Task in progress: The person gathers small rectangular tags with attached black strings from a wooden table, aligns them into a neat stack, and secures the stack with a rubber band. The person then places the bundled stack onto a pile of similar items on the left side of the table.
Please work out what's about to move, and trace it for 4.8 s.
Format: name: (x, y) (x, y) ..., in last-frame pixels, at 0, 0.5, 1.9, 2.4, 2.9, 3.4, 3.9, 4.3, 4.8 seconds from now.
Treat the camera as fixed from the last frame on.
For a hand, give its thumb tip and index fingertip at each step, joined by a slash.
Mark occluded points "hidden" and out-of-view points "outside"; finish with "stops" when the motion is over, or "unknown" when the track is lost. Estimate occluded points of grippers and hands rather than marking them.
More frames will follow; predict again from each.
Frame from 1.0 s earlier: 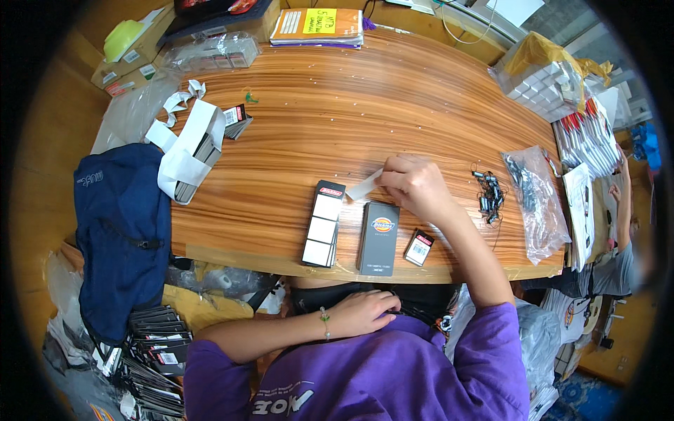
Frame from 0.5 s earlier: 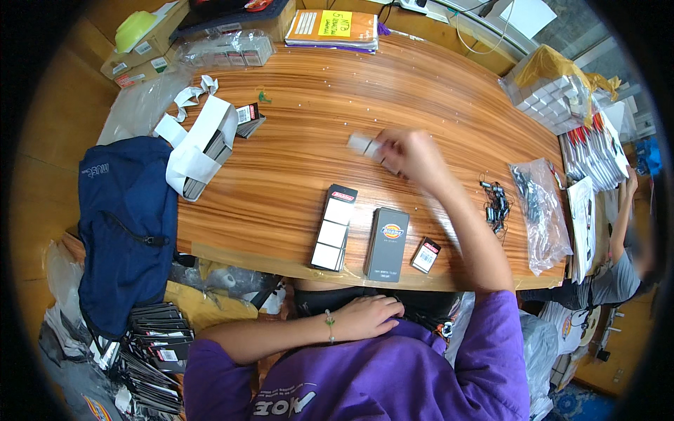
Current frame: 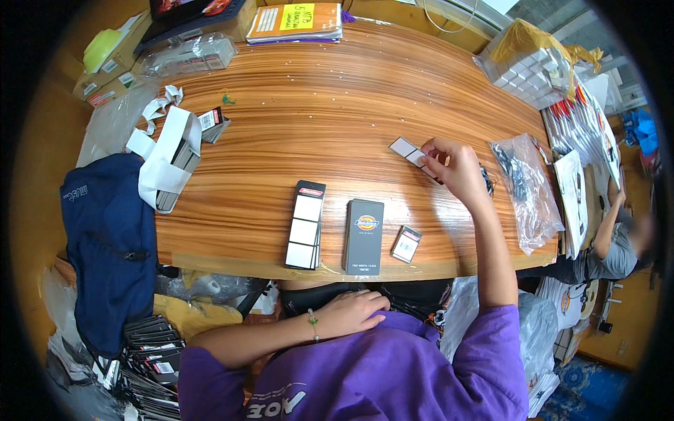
long tag with white label squares: (415, 157) (420, 181) (347, 222) (342, 218) (343, 223) (338, 253) (352, 208) (342, 217) (344, 242)
right hand: (425, 160)/(427, 155) (433, 189)/(434, 181) (372, 229)/(365, 220) (366, 228)/(362, 220) (369, 228)/(366, 223) (363, 257)/(358, 250) (377, 217)/(371, 207) (373, 217)/(361, 210) (351, 229)/(356, 221)

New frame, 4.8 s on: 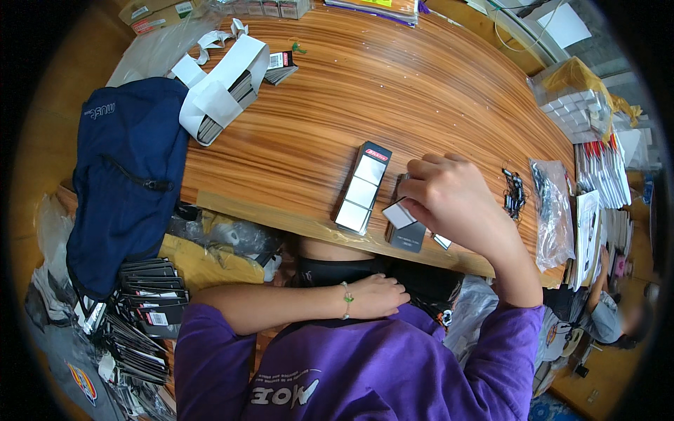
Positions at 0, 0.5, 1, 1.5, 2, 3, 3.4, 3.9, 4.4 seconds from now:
long tag with white label squares: (402, 213) (398, 186) (419, 133) (422, 164) (510, 144) (505, 135) (513, 178) (488, 212) (488, 109)
left hand: (394, 312)/(395, 302) (393, 313)/(395, 302) (393, 313)/(395, 302) (389, 314)/(391, 302) (387, 305)/(388, 297) (385, 308)/(385, 298) (385, 306)/(386, 297) (394, 301)/(395, 292) (384, 299)/(390, 294)
right hand: (413, 201)/(419, 194) (407, 167)/(413, 165) (433, 119)/(438, 119) (442, 172)/(443, 165) (521, 149)/(523, 146) (520, 144)/(520, 146) (522, 189)/(523, 185) (500, 223)/(500, 221) (504, 127)/(503, 120)

